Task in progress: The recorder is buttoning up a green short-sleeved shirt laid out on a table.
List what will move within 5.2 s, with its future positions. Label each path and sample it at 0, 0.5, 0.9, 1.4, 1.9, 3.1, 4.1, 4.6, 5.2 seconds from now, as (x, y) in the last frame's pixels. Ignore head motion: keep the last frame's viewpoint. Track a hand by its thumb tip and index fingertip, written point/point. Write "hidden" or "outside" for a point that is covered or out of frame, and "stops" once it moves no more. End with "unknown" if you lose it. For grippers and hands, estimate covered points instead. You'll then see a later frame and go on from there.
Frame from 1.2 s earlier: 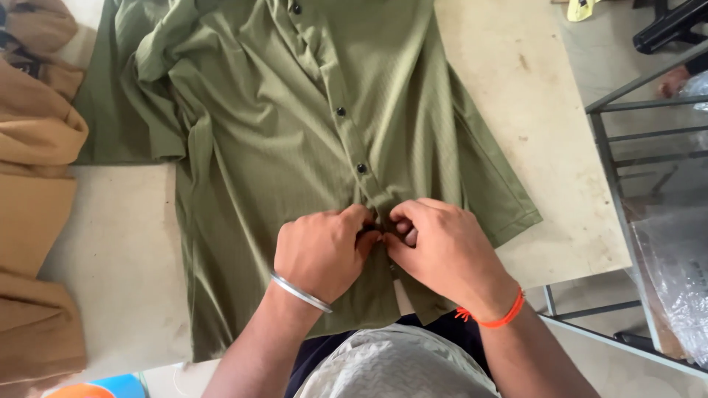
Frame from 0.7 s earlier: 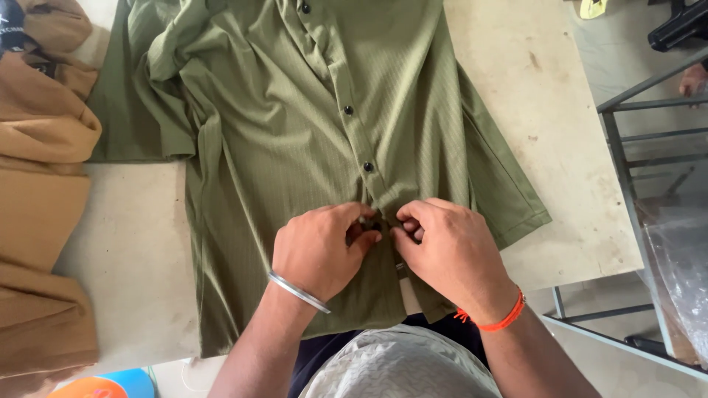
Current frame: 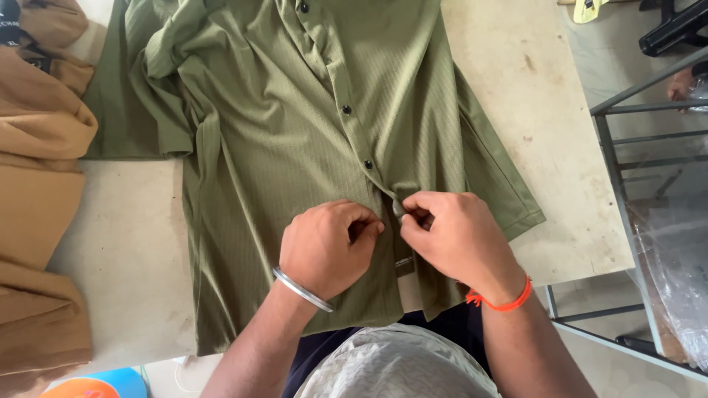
green short-sleeved button-up shirt: (337, 119) (335, 118) (338, 120) (336, 120) (337, 120) (334, 121) (333, 149) (367, 248) (396, 237)
left hand: (377, 227)/(374, 226) (380, 221)/(373, 222) (380, 219)/(373, 222) (375, 221)/(371, 225) (371, 219)/(371, 224) (374, 226)/(363, 232) (321, 336)/(290, 277) unknown
right hand: (404, 218)/(407, 206) (408, 222)/(408, 222) (404, 230)/(404, 224) (408, 235)/(393, 226) (387, 233)/(394, 224) (387, 230)/(395, 213) (465, 274)/(475, 234) (555, 326)/(544, 308) (688, 116)/(693, 115)

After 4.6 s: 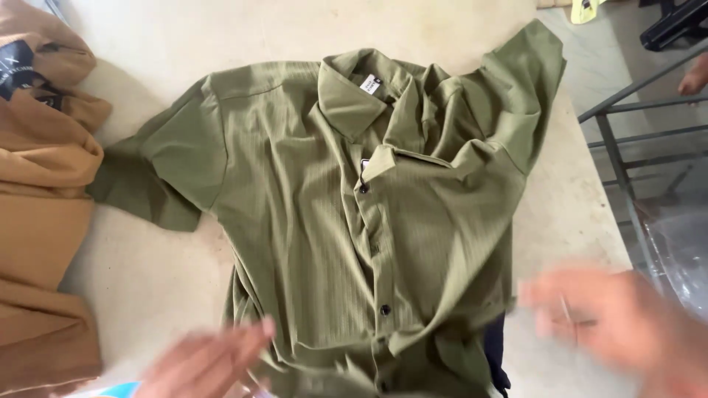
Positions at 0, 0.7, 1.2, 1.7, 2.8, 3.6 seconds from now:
green short-sleeved button-up shirt: (365, 249) (394, 239) (337, 215) (288, 194) (375, 214) (422, 217)
right hand: (546, 320)/(536, 303) (665, 115)/(670, 114) unknown

